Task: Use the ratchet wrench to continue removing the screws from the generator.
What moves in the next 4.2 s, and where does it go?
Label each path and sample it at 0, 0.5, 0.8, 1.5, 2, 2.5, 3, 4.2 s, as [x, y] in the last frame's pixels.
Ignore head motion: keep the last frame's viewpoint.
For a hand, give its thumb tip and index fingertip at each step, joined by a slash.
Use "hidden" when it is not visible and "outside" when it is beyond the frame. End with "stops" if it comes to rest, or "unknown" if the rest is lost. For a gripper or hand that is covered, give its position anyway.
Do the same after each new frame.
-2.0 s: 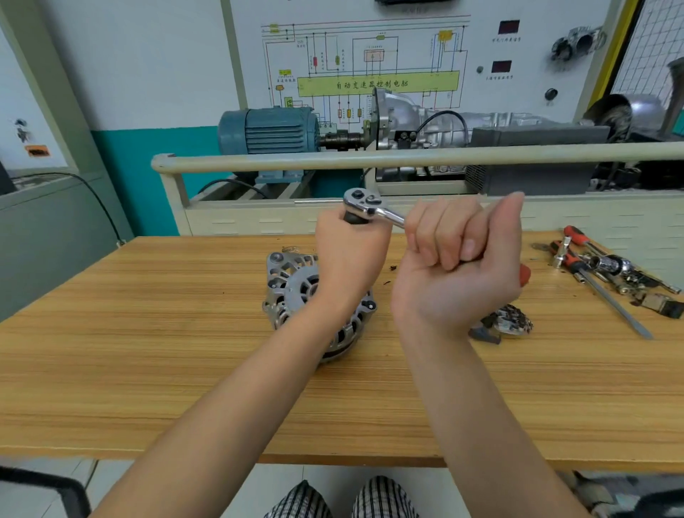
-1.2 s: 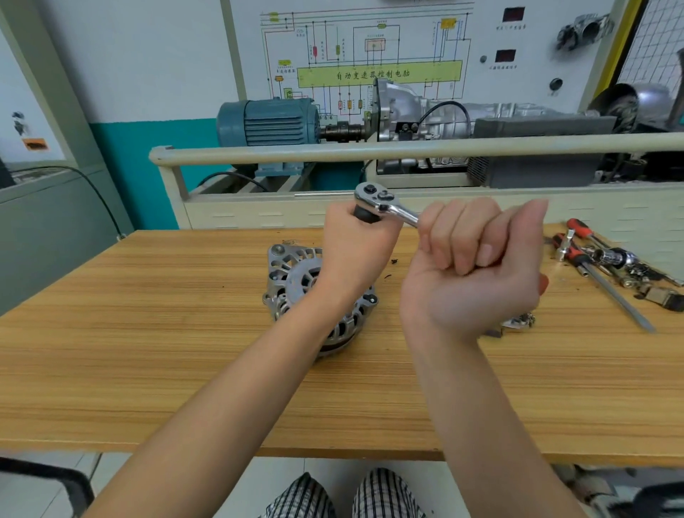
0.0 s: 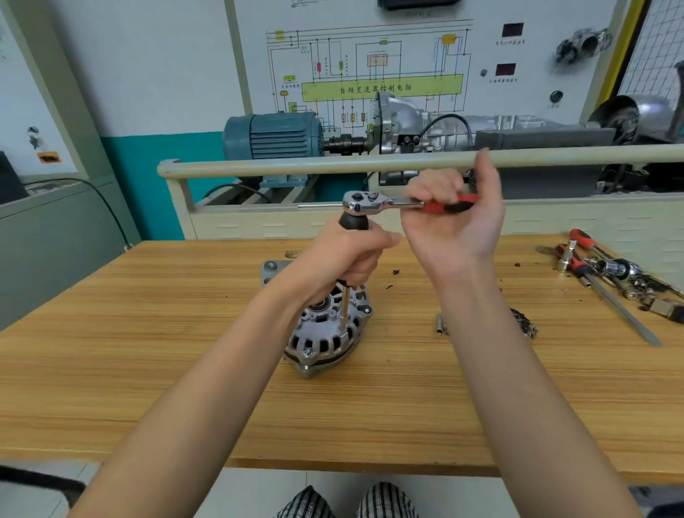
ratchet wrench with red handle: [417, 205] [413, 206] [423, 220] [365, 198] [314, 138] [316, 165] [342, 181] [303, 182]
black-handled socket driver: [348, 276] [339, 274] [341, 278] [304, 282] [263, 245] [258, 266] [291, 275] [264, 277]
silver car generator: [320, 316] [312, 317] [310, 316] [302, 321] [298, 320] [306, 322] [313, 321] [299, 320]
left hand: [399, 246]/[360, 255] [383, 242]/[352, 255] [388, 250]/[355, 263] [351, 238]/[305, 259] [304, 189]/[254, 212] [304, 210]/[256, 234] [330, 224]/[287, 248] [298, 223]/[253, 248]
right hand: [462, 150]/[451, 183] [335, 289]/[334, 271] [345, 285]/[342, 284] [329, 340]/[323, 326] [311, 346]/[319, 337] [329, 337]/[324, 337] [343, 339]/[334, 314] [288, 365]/[313, 292]

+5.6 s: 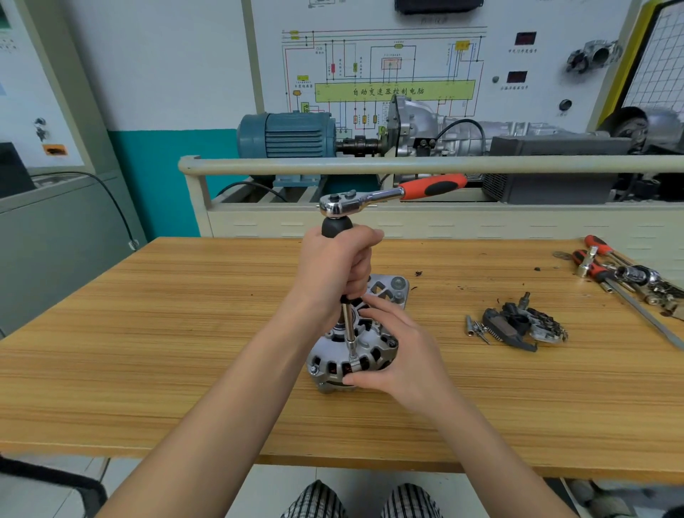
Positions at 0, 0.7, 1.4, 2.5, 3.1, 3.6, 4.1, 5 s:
ratchet wrench with red handle: [394, 193] [431, 236] [412, 265] [441, 250] [428, 235] [413, 215] [420, 243] [300, 143]
black-handled socket driver: [345, 294] [349, 318] [351, 317] [368, 320] [363, 313] [372, 311] [356, 313] [322, 256]
left hand: [377, 237]/[344, 261] [391, 274]/[368, 304] [381, 265]/[360, 290] [412, 264]/[388, 279] [406, 261]/[379, 278] [428, 294]/[389, 302] [388, 255]/[366, 278] [298, 181]/[289, 210]
right hand: [336, 382]/[352, 308] [336, 381]/[352, 310] [498, 217]/[496, 311] [530, 196]/[550, 276] [501, 172]/[524, 234] [439, 150]/[476, 191] [497, 184]/[512, 256] [332, 266]/[321, 290]

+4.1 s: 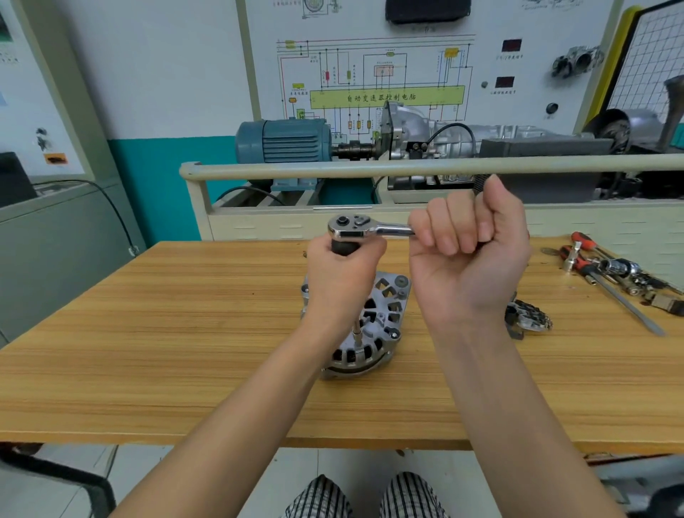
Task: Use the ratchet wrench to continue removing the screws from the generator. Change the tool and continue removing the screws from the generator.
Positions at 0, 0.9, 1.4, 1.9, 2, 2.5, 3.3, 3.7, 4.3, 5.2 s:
ratchet wrench with red handle: [406, 232] [300, 147] [294, 164] [269, 177] [270, 177] [297, 194] [312, 209] [323, 208] [431, 254] [444, 318]
black-handled socket driver: [352, 299] [320, 248] [327, 254] [319, 247] [321, 246] [367, 232] [387, 236] [408, 230] [486, 256] [497, 267]
left hand: [380, 246]/[361, 266] [298, 181]/[290, 207] [272, 176]/[274, 212] [249, 194]/[261, 219] [255, 197]/[266, 219] [298, 201]/[317, 208] [335, 215]/[353, 212] [360, 214]/[364, 220] [455, 295]/[449, 300] [452, 348]/[456, 349]
right hand: [471, 179]/[482, 239] [330, 258]/[320, 280] [335, 275]/[330, 279] [368, 273]/[362, 264] [372, 272]/[365, 262] [415, 236]/[412, 232] [393, 226]/[385, 231] [415, 219]/[408, 223] [490, 232]/[489, 240] [474, 281]/[459, 255]

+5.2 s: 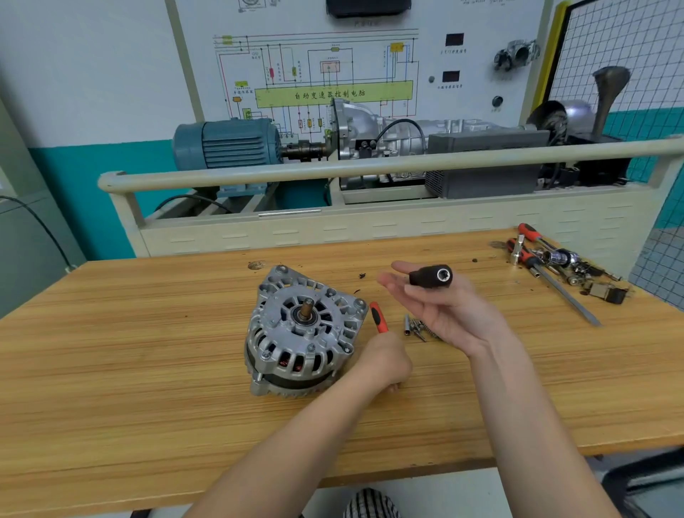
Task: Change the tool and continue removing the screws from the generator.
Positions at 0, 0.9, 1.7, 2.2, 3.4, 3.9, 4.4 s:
ratchet wrench with red handle: [384, 331] [366, 349] stops
black-handled socket driver: [425, 277] [375, 238] [330, 261] [329, 269] [315, 303] [309, 294] [305, 300]
silver car generator: [303, 333] [303, 333] [303, 341] [301, 341] [296, 345] [295, 346] [287, 348]
left hand: [394, 362]/[398, 362] [304, 262]/[313, 262] [315, 284]/[316, 290] [316, 285]/[317, 288] [308, 294]/[314, 290] [305, 291]/[313, 284] [304, 301]/[311, 298]
right hand: [401, 294]/[389, 265] [376, 200]/[348, 217] [332, 240]/[308, 246] [335, 248]/[311, 250] [292, 270]/[288, 291] [301, 270]/[284, 274] [266, 288]/[277, 283]

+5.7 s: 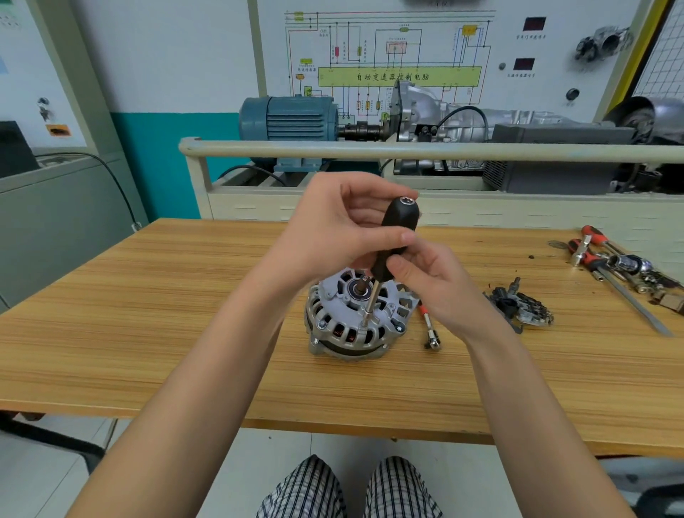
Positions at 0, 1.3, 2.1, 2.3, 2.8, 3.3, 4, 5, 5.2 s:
left hand: [411, 242]/[410, 198] [420, 251]/[400, 210] [401, 236]/[409, 195] [414, 242]/[407, 202] [399, 239]/[404, 197] [406, 227]/[410, 195] [410, 238]/[399, 201] [405, 234]/[410, 204] [424, 237]/[404, 200]
right hand: [381, 258]/[368, 240] [362, 275]/[376, 241] [383, 269]/[378, 248] [371, 271]/[379, 239] [383, 265]/[372, 239] [378, 270]/[375, 250] [379, 268]/[373, 243] [385, 264]/[377, 238] [364, 273]/[375, 245]

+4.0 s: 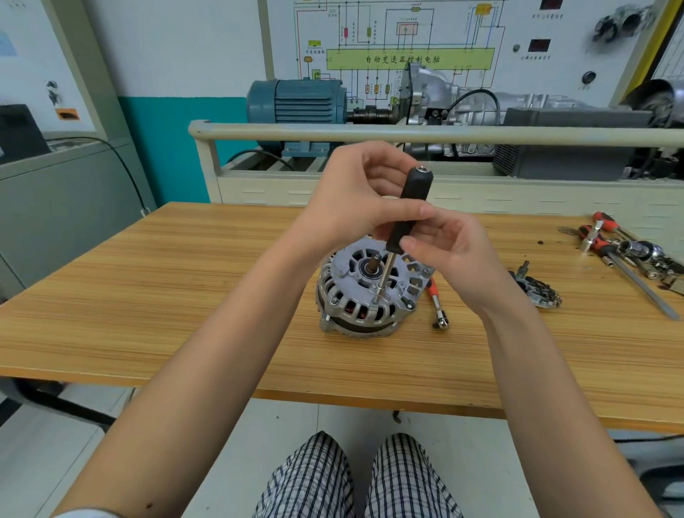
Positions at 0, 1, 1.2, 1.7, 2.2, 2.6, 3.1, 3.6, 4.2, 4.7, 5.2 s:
black-handled socket driver: [399, 237] [403, 238] [403, 237] [406, 239] [397, 237] [404, 238] [401, 243] [406, 243] [404, 224] [397, 215] [396, 217]
left hand: [423, 214]/[414, 176] [419, 210]/[424, 180] [437, 213]/[419, 175] [426, 216]/[423, 176] [432, 221]/[408, 194] [426, 217]/[429, 195] [453, 229]/[430, 191] [452, 192]/[443, 220] [427, 190]/[430, 175] [417, 178]/[420, 164] [415, 180]/[418, 168]
right hand: [392, 243]/[387, 219] [398, 241]/[391, 214] [378, 248]/[389, 221] [378, 255]/[387, 227] [381, 260]/[377, 234] [383, 256]/[379, 247] [371, 309]/[380, 299] [371, 310]/[375, 297] [370, 305]/[371, 298] [374, 307]/[368, 297] [365, 307]/[371, 297]

